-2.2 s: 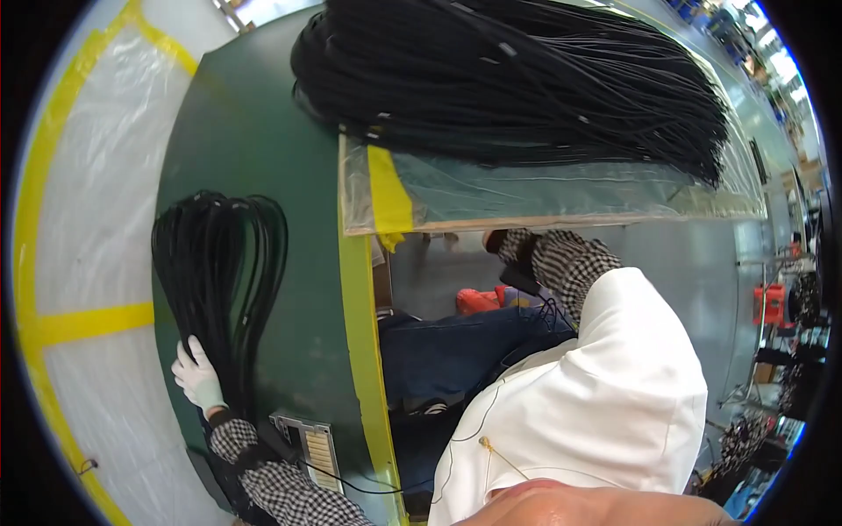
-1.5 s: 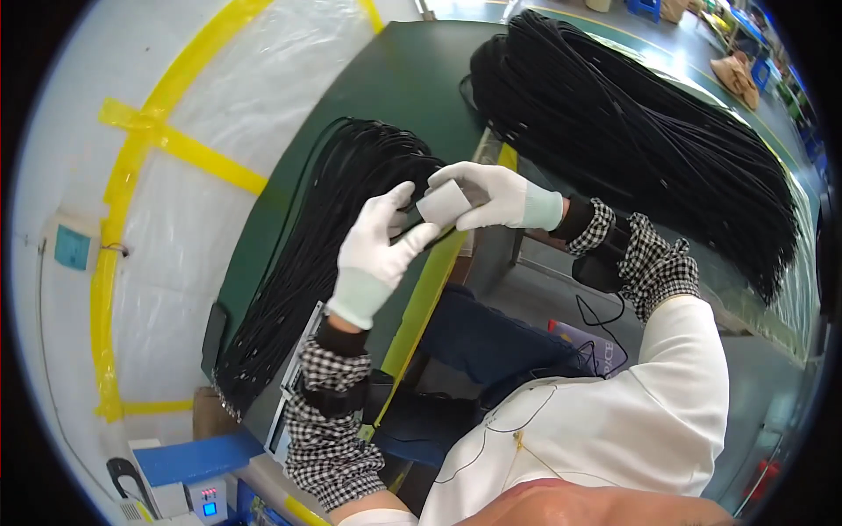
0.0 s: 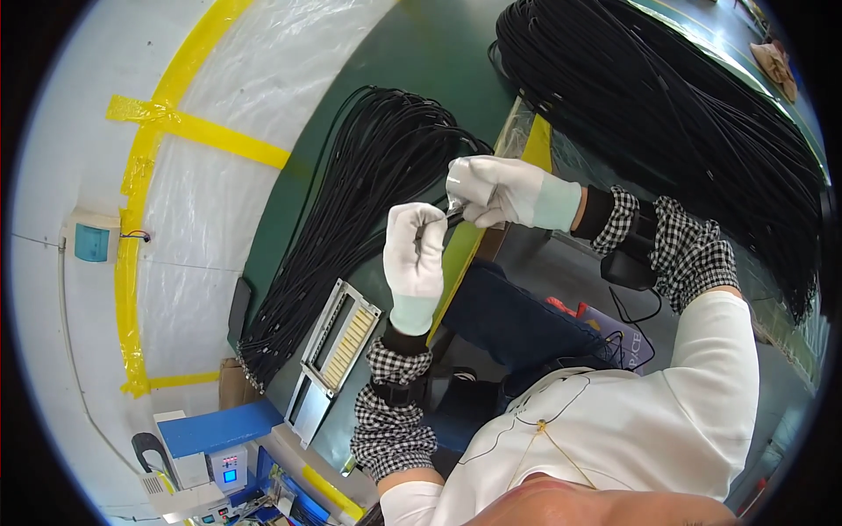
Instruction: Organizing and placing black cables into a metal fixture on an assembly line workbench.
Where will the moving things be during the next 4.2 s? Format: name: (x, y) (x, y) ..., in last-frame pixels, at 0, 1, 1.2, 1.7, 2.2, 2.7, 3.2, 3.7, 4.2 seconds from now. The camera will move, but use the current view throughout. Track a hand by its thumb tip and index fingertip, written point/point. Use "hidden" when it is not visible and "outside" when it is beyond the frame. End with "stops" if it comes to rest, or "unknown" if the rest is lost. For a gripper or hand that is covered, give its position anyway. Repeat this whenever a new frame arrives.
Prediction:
thick bundle of black cables: (345, 217) (345, 217) (345, 217) (365, 204) (369, 203) (366, 204) (375, 207) (358, 215) (387, 161)
roll of clear wrapping film: (458, 188) (485, 256) (468, 240) (410, 182) (404, 167) (400, 169) (414, 168) (405, 172) (420, 171)
left hand: (442, 221)/(438, 211) (439, 254)/(432, 252) (413, 232)/(403, 219) (337, 137)/(332, 147) (385, 140)/(378, 164) (376, 146)/(389, 160) (405, 162)/(412, 164) (386, 169)/(387, 165) (400, 170)/(384, 155)
right hand: (471, 169)/(450, 181) (466, 240)/(464, 246) (451, 220)/(449, 226) (418, 178)/(417, 182) (397, 165)/(394, 162) (396, 161)/(395, 158) (397, 148)/(394, 145) (390, 161)/(390, 158) (409, 174)/(409, 181)

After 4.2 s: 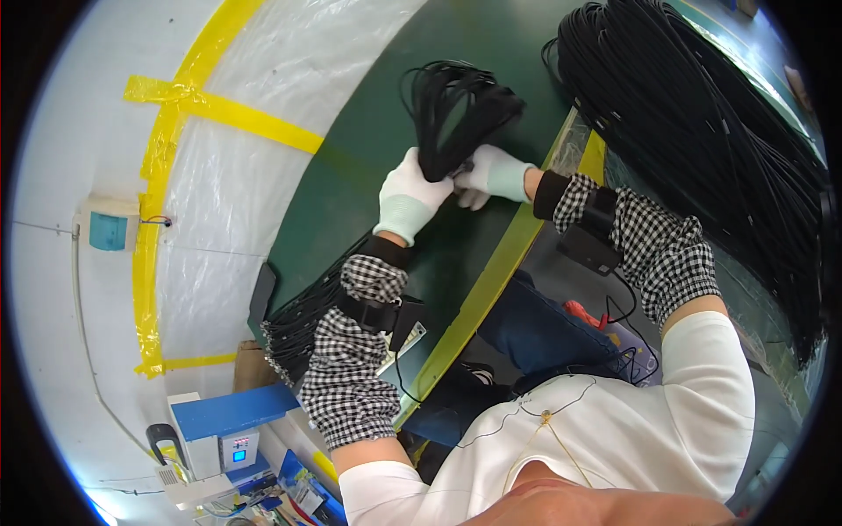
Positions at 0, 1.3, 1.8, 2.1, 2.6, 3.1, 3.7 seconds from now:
thick bundle of black cables: (432, 164) (430, 213) (392, 269) (389, 261) (388, 261) (379, 252) (386, 261)
roll of clear wrapping film: (464, 178) (482, 215) (423, 191) (447, 206) (487, 232) (457, 198) hidden
left hand: (444, 174)/(427, 157) (443, 199)/(435, 185) (461, 206)/(432, 189) (443, 193)/(409, 189) (461, 213)/(438, 195) (452, 199)/(423, 176) (450, 203)/(410, 200)
right hand: (453, 180)/(452, 186) (477, 230)/(470, 205) (441, 210)/(449, 198) (413, 173)/(419, 162) (488, 240)/(479, 218) (451, 215)/(453, 191) (414, 177)/(416, 161)

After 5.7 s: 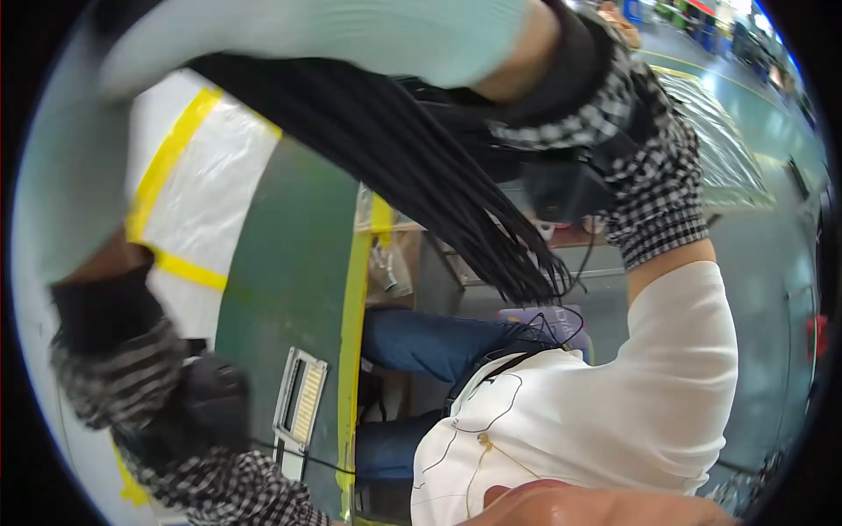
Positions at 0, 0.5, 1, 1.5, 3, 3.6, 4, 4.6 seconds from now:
thick bundle of black cables: (375, 138) (754, 213) (670, 137) (684, 155) stops
thin bunch of black cables: hidden hidden hidden hidden hidden hidden (325, 98) (334, 83)
left hand: (182, 2)/outside (344, 70)/(355, 64) (376, 84)/(376, 94) (408, 110)/(405, 118) (232, 286)/(242, 279) (198, 350)/(209, 345) (192, 361)/(202, 357) (195, 341)/(205, 339)
right hand: (236, 85)/(246, 44) (759, 119)/(761, 112) (668, 65)/(686, 51) (641, 49)/(647, 41) (377, 102)/(383, 96) (323, 100)/(338, 95) (313, 104)/(325, 95) (322, 87)/(324, 86)

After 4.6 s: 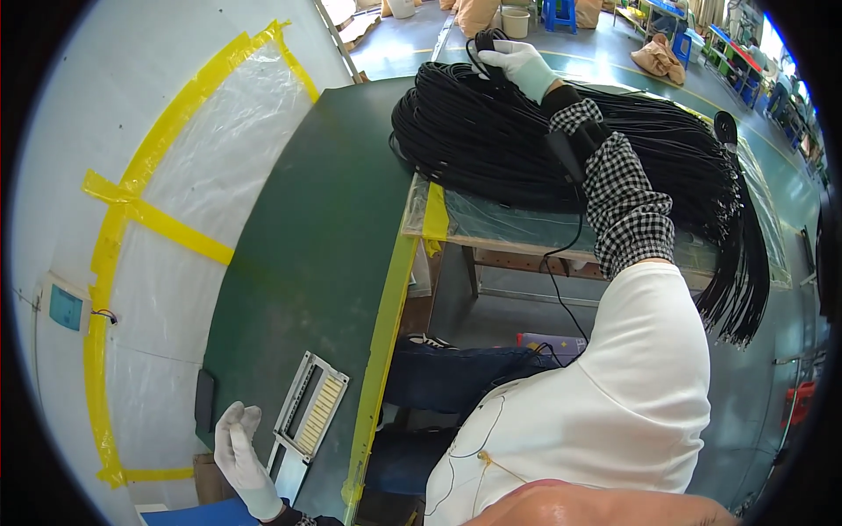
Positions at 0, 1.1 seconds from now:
thin bunch of black cables: (495, 55) (462, 75)
left hand: (231, 424)/(240, 406) (292, 444)/(251, 408)
right hand: (479, 54)/(475, 53) (458, 79)/(448, 76)

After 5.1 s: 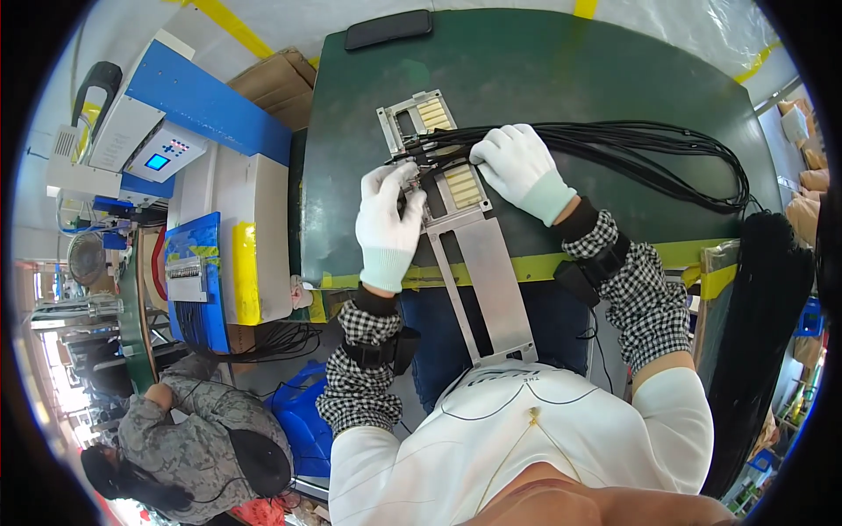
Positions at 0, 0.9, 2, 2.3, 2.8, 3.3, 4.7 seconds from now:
thin bunch of black cables: (599, 141) (575, 119) (594, 147) (592, 141) (576, 136) (577, 138) (553, 138)
left hand: (419, 189)/(412, 169) (398, 160)/(398, 154) (440, 210)/(437, 195) (459, 210)/(457, 193) (451, 200)/(446, 186) (428, 184)/(426, 182) (418, 197)/(429, 188)
right hand: (483, 169)/(478, 156) (491, 157)/(492, 148) (504, 189)/(512, 190) (495, 186)/(492, 182) (501, 188)/(476, 183) (470, 160)/(466, 151) (469, 180)/(472, 177)

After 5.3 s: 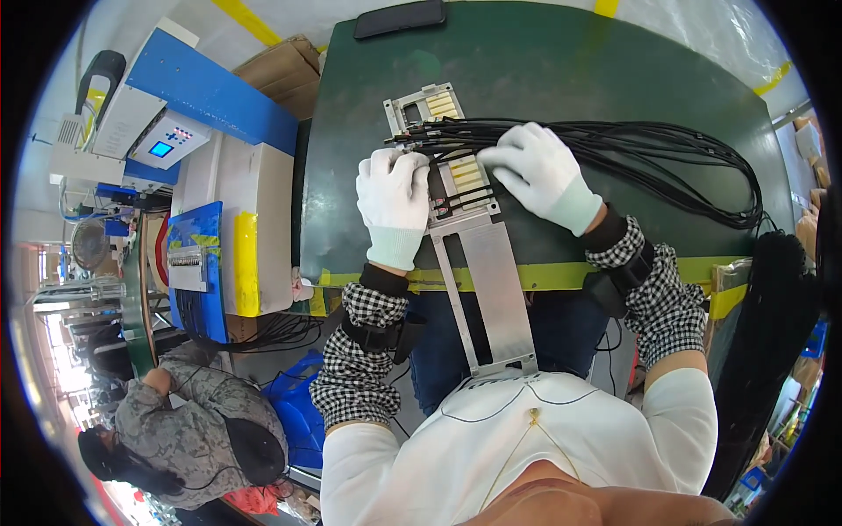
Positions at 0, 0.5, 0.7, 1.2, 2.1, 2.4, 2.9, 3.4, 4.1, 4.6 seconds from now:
thin bunch of black cables: (603, 142) (620, 143) (609, 145) (601, 146) (578, 147) (568, 151) (562, 153) (579, 142) (625, 139) (620, 136)
left hand: (418, 166)/(420, 155) (450, 178)/(451, 170) (442, 179)/(447, 171) (405, 177)/(415, 162) (395, 189)/(407, 174) (382, 189)/(394, 175) (420, 203)/(436, 189) (426, 197)/(444, 181) (413, 162)/(412, 152) (430, 177)/(425, 167)
right hand: (504, 172)/(486, 155) (494, 167)/(489, 158) (491, 170)/(491, 165) (490, 172)/(492, 172) (466, 179)/(471, 181) (466, 180)/(469, 181) (459, 186)/(460, 185) (495, 193)/(474, 179) (511, 139)/(500, 110) (485, 170)/(481, 157)

